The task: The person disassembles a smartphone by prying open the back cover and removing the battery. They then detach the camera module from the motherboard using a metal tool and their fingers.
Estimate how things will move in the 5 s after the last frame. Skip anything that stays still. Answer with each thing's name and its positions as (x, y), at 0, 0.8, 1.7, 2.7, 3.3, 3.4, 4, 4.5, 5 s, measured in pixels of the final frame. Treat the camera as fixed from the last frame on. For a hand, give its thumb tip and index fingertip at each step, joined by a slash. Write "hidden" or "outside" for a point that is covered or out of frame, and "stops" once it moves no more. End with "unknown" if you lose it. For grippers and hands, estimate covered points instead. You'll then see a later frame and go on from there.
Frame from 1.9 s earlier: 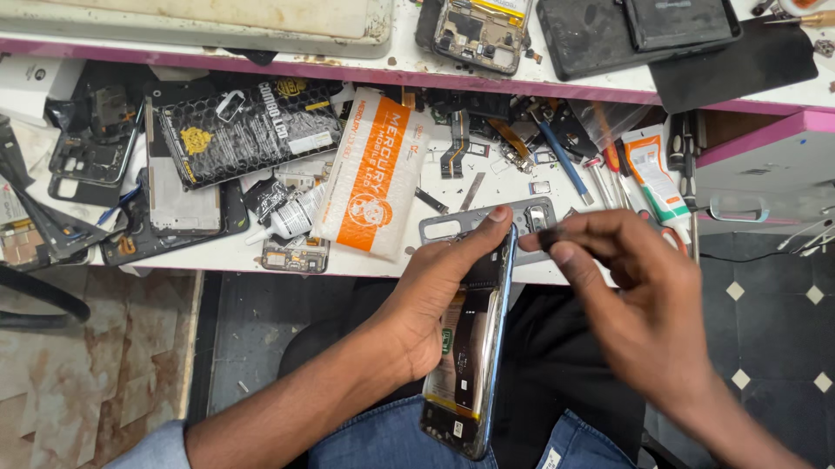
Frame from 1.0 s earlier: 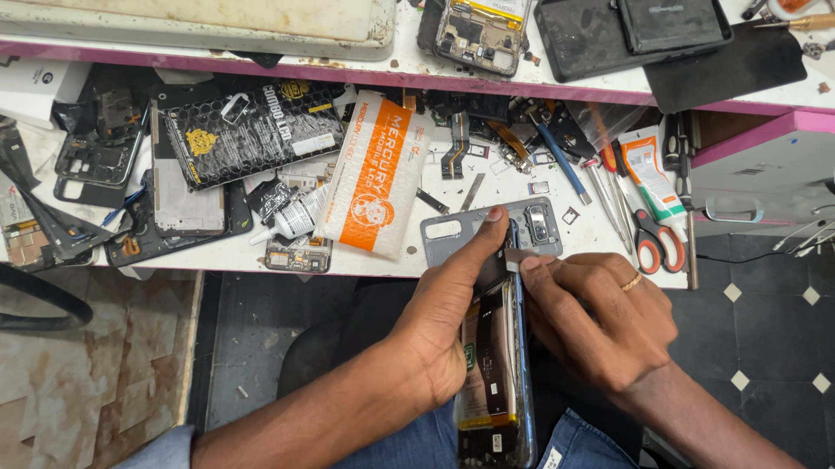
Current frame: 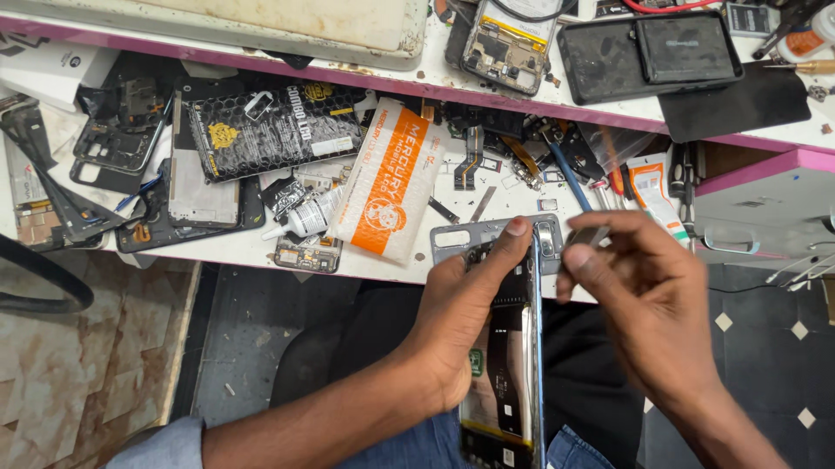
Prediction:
blue smartphone with exposed battery: (506, 354) (507, 349) (512, 379) (493, 328) (489, 326) (484, 328) (471, 330) (468, 336) (530, 341)
thin metal pry tool: (587, 237) (567, 259) (581, 290) hidden hidden hidden hidden hidden (649, 357)
left hand: (520, 223)/(532, 266) (536, 240)/(548, 260) (554, 258)/(567, 292) (546, 254)/(514, 230) (528, 234)/(524, 243) (528, 238)/(524, 247) (538, 252)/(531, 259) (509, 238)/(518, 285) (590, 428)/(590, 350)
right hand: (569, 257)/(568, 223) (576, 272)/(570, 249) (578, 301)/(579, 288) (540, 287)/(541, 299) (546, 270)/(545, 297) (531, 284)/(540, 320) (535, 293)/(544, 352) (542, 298)/(564, 287) (577, 379)/(601, 333)

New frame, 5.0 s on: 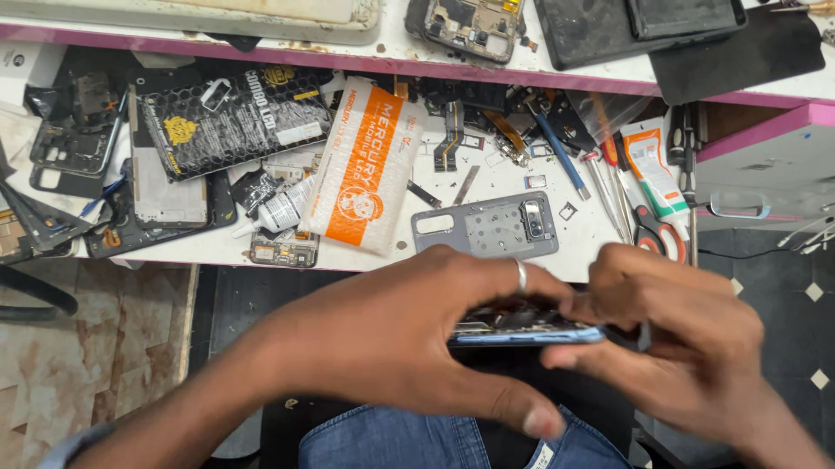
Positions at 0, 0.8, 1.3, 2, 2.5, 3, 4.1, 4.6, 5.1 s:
blue smartphone with exposed battery: (502, 328) (583, 347) (613, 384) (564, 313) (537, 327) (530, 342) (594, 353) (570, 350) (567, 361)
left hand: (556, 427)/(564, 336) (522, 359)/(549, 313) (547, 393)/(565, 348) (519, 323)/(511, 291) (527, 274)/(501, 273) (510, 288)/(494, 247) (526, 241)/(539, 243) (518, 284)/(515, 281) (523, 292)/(508, 278)
right hand: (556, 365)/(581, 315) (562, 357)/(587, 295) (580, 397)/(609, 338) (555, 338)/(590, 319) (530, 292)/(567, 291) (526, 306)/(553, 322) (618, 321)/(632, 313) (553, 314)/(577, 324) (575, 329)/(592, 334)

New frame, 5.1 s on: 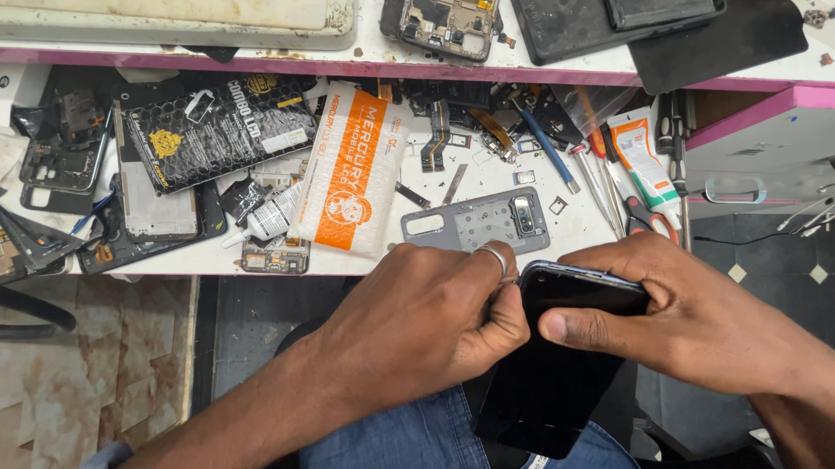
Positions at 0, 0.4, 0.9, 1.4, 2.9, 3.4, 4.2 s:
blue smartphone with exposed battery: (558, 361) (577, 313) (591, 319) (542, 311) (454, 214) (459, 266) (462, 283)
left hand: (509, 295)/(495, 281) (526, 336)/(515, 309) (523, 360)/(523, 312) (465, 345)/(493, 293) (445, 184)/(429, 207) (481, 214)/(466, 245) (479, 208)/(475, 264)
right hand: (568, 328)/(586, 331) (618, 314)/(596, 310) (578, 362)/(553, 296) (553, 342)/(560, 294) (541, 283)/(540, 296) (456, 363)/(487, 413) (456, 385)/(496, 434)

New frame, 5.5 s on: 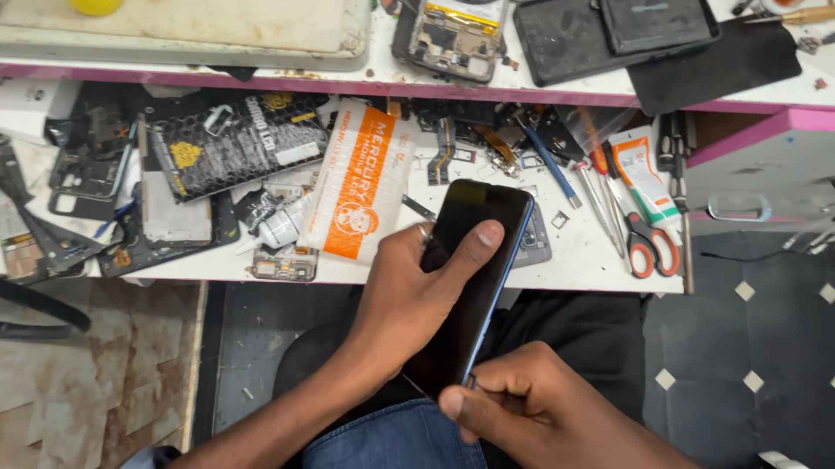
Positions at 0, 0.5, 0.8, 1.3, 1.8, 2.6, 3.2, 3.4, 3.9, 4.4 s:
blue smartphone with exposed battery: (467, 289) (347, 204) (401, 240) (422, 259) (420, 264) (475, 311) (431, 296) (444, 318) (475, 346) (476, 352)
thin metal pry tool: hidden hidden hidden hidden hidden hidden hidden (538, 271) (523, 299) (529, 300)
black SIM card tray: (470, 382) (480, 342) (486, 319) (500, 248) (501, 239) (486, 253) stops
left hand: (492, 232)/(480, 266) (423, 174)/(392, 148) (439, 228)/(417, 210) (466, 235)/(435, 233) (456, 227)/(453, 242) (434, 226)/(505, 294) (421, 214)/(466, 243) (439, 223)/(463, 274) (480, 270)/(518, 300) (490, 282)/(517, 299)
right hand: (452, 400)/(489, 445) (478, 394)/(514, 440) (501, 334)/(507, 383) (509, 266)/(493, 290) (520, 257)/(511, 256) (511, 316)/(542, 300) (483, 327)/(465, 325) (545, 284)/(532, 223) (535, 298)/(517, 285) (534, 296)/(527, 281)

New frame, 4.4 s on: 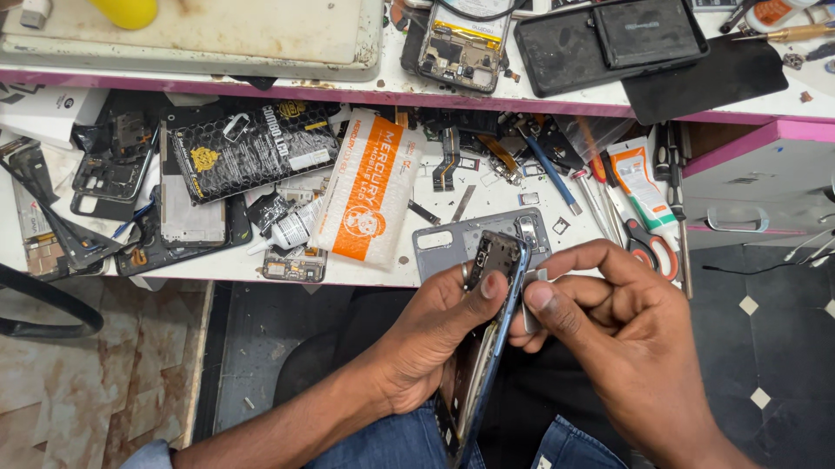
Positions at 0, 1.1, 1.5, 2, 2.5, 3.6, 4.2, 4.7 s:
blue smartphone with exposed battery: (483, 345) (494, 344) (485, 331) (472, 335) (477, 337) (463, 316) (455, 303) (471, 321)
thin metal pry tool: (534, 297) (559, 301) (545, 300) (515, 317) (510, 321) (497, 324) (502, 324) (505, 334)
left hand: (497, 276)/(523, 298) (499, 316)/(520, 285) (504, 303)/(512, 272) (473, 275)/(496, 278) (469, 267)/(503, 295) (449, 249)/(483, 279) (463, 261)/(471, 243) (467, 266)/(489, 278)
right hand: (538, 292)/(532, 280) (564, 301)/(579, 290) (544, 314)/(558, 283) (520, 330)/(526, 302) (522, 322)/(512, 305) (506, 323)/(504, 305) (501, 336)/(510, 319) (506, 348)/(510, 338)

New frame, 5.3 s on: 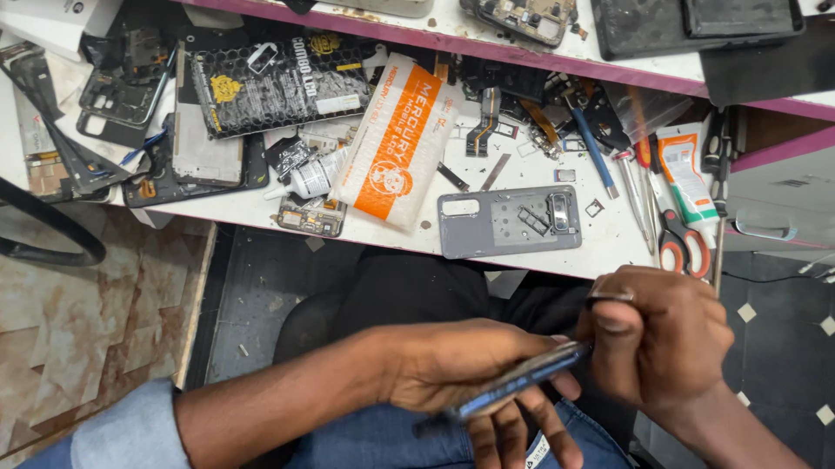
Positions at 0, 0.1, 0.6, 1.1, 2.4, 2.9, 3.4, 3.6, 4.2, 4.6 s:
blue smartphone with exposed battery: (506, 387) (513, 355) (517, 263) (513, 285) (485, 280) (467, 281) (454, 277) (461, 281) (477, 263) (476, 258)
thin metal pry tool: (609, 298) (606, 294) (592, 274) (579, 256) hidden hidden hidden hidden hidden hidden
left hand: (560, 334)/(567, 399) (550, 325)/(559, 388) (537, 198)/(546, 192) (535, 230)/(540, 229) (499, 189)/(533, 229) (468, 177)/(521, 246) (444, 176)/(539, 236) (453, 180)/(542, 240) (435, 169)/(536, 208) (426, 156)/(532, 200)
right hand: (595, 301)/(615, 289) (649, 265)/(654, 263) (594, 238)/(577, 260) (582, 254)/(573, 261) (553, 260)/(543, 278) (520, 394)/(502, 381) (563, 360)/(558, 345) (650, 240)/(671, 237) (478, 381)/(482, 292) (487, 381)/(491, 283)

